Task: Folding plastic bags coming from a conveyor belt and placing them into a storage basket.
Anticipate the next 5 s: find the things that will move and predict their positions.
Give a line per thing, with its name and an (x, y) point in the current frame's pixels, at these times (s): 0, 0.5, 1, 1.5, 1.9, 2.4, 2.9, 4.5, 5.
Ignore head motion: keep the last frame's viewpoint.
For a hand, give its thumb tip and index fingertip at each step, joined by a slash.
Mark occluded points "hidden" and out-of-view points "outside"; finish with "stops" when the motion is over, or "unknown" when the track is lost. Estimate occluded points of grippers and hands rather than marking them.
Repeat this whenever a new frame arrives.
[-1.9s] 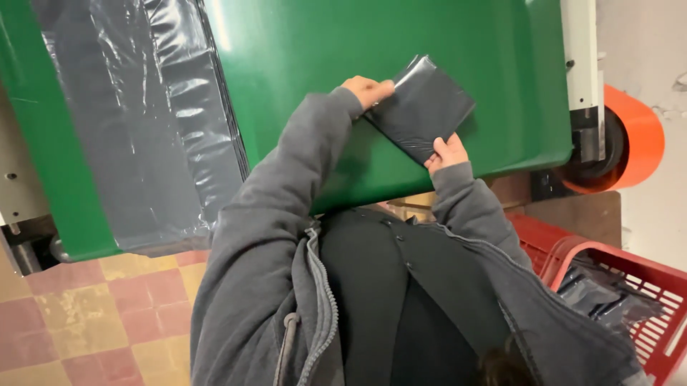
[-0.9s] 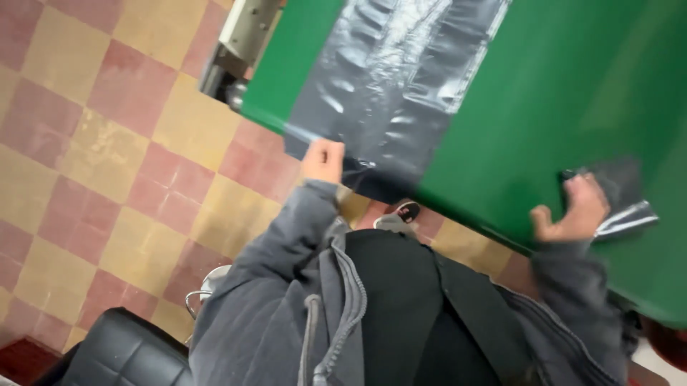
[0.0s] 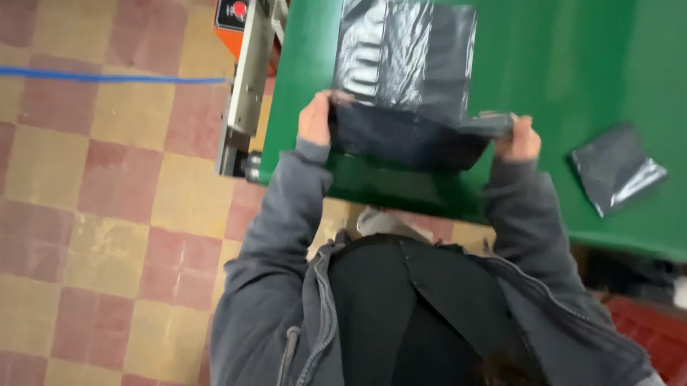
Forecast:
dark gray plastic bag: (406, 96) (392, 79) (386, 92) (384, 99) (401, 116) (416, 145) (558, 191) hidden outside
left hand: (324, 99)/(345, 100) (346, 50)/(340, 34) (332, 55)/(361, 68) (340, 113)/(325, 80) (369, 154)/(360, 151) (403, 126)/(387, 116) (548, 167)/(540, 156) (595, 273)/(616, 270) (556, 228)/(562, 220)
right hand: (522, 120)/(488, 119) (444, 32)/(458, 14) (434, 59)/(434, 49) (432, 126)/(427, 119) (372, 169)/(368, 150) (424, 160)/(426, 161) (578, 207)/(610, 208) unknown

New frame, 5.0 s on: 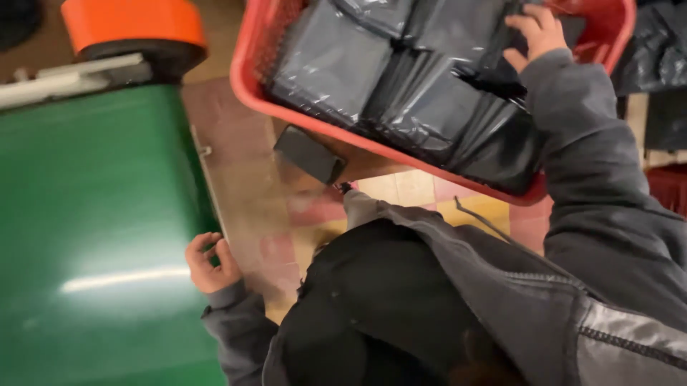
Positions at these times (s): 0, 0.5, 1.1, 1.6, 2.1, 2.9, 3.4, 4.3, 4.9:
dark gray plastic bag: hidden (9, 207) (172, 166) (167, 171) (191, 142) (187, 170) (178, 158) (207, 164) (205, 187)
left hand: (222, 239)/(211, 234) (250, 242)/(231, 240) (277, 228)/(251, 210) (174, 213)/(173, 209) (136, 169)/(142, 170) (152, 221)/(176, 192) (227, 209)/(218, 211) (216, 173)/(211, 176) (264, 325)/(274, 322)
right hand: (512, 50)/(517, 22) (435, 130)/(424, 97) (331, 139)/(316, 142) (272, 88)/(250, 60) (149, 60)/(118, 21) (227, 129)/(216, 136) (233, 190)/(208, 184) (214, 196)/(183, 188) (226, 204)/(196, 188)

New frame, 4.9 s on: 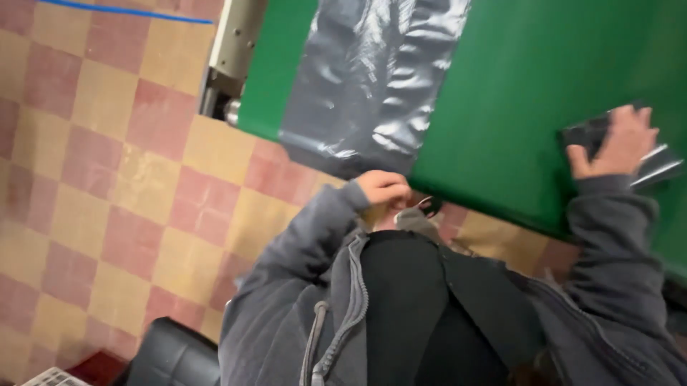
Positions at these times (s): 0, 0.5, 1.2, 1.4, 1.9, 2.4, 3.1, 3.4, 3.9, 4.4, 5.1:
dark gray plastic bag: (620, 150) (596, 150) (596, 150) (596, 150) (596, 150) (596, 150) (596, 150) (596, 150) (596, 150) hidden hidden
dark gray plastic bag: (376, 64) (388, 87) (404, 34) (400, 39) (392, 46) (392, 67) (410, 94) (414, 112) (509, 136) (563, 139) (530, 211)
left hand: (403, 186)/(401, 195) (298, 151)/(303, 155) outside outside (387, 26)/(384, 25) (321, 24)/(331, 24) (382, 62)/(379, 93) (400, 88)/(388, 75) (514, 128)/(534, 106) (576, 115)/(574, 89) (588, 254)/(622, 243)
right hand: (563, 152)/(595, 125) (410, 192)/(406, 189) (500, 10)/(473, 19) (470, 5)/(479, 0) (449, 4)/outside (436, 92)/(431, 84) (399, 136)/(397, 122) (419, 132)/(417, 131) (513, 161)/(531, 147) (604, 161)/(644, 160) (619, 275)/(647, 269)

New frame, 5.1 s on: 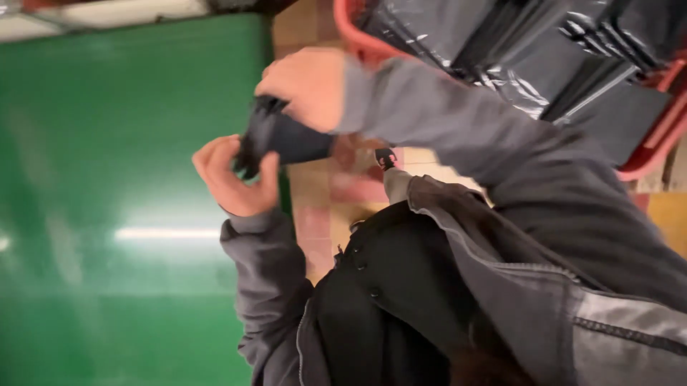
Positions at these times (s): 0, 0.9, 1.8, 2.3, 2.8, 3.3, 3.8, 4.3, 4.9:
dark gray plastic bag: (281, 134) (551, 89) hidden hidden hidden hidden hidden hidden hidden
dark gray plastic bag: hidden hidden (199, 62) (162, 30) (157, 20) (173, 34) (163, 67) (185, 28) (256, 27)
left hand: (263, 148)/(229, 140) (570, 147)/(568, 139) (376, 151)/(354, 119) (293, 80)/(285, 60) (140, 66)/(141, 66) (143, 75)/(135, 78) (152, 126)/(180, 89) (249, 103)/(224, 95) (243, 48)/(251, 55)
right hand: (282, 115)/(266, 97) (569, 85)/(563, 67) (457, 72)/(450, 55) (366, 31)/(362, 14) outside outside outside (254, 30)/(228, 27) (314, 21)/(309, 16)

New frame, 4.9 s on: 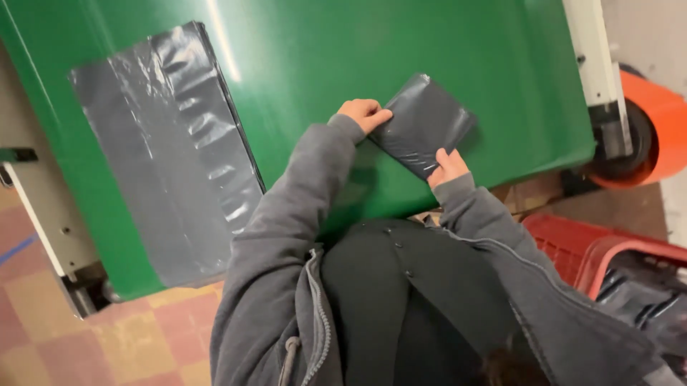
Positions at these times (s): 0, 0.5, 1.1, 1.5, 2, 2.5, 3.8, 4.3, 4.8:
dark gray plastic bag: (423, 125) (414, 118) (383, 123) (383, 123) (383, 123) (383, 123) (383, 123) (383, 123) hidden
dark gray plastic bag: (170, 155) (170, 155) (225, 142) (209, 150) (171, 117) (188, 109) (207, 147) (252, 152) (379, 127)
left hand: (390, 111)/(383, 115) (382, 118)/(375, 113) (195, 246)/(195, 248) (198, 252)/(198, 258) (87, 129)/(99, 125) (136, 104)/(123, 92) (218, 187)/(228, 180) (230, 144)/(210, 136) (351, 109)/(338, 102)
right hand: (441, 153)/(439, 143) (382, 142)/(378, 111) (354, 220)/(353, 217) (324, 224)/(326, 216) (264, 74)/(255, 81) (224, 56)/(229, 25) (237, 197)/(216, 187) (287, 164)/(288, 158) (405, 124)/(435, 114)

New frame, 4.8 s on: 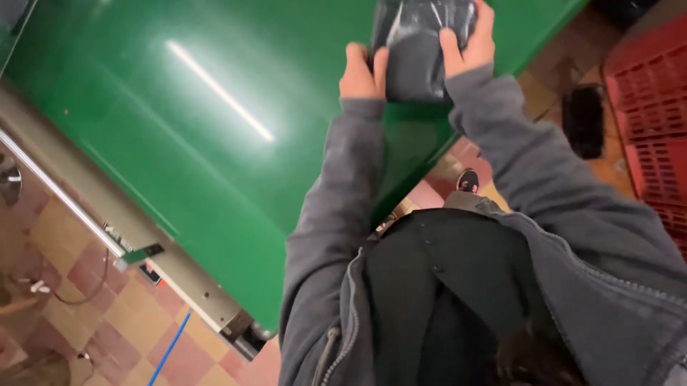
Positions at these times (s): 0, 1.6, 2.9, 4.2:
dark gray plastic bag: hidden hidden outside (350, 5)
left hand: (383, 54)/(366, 57) (562, 91)/(569, 70) (493, 156)/(484, 128) (284, 9)/(282, 21)

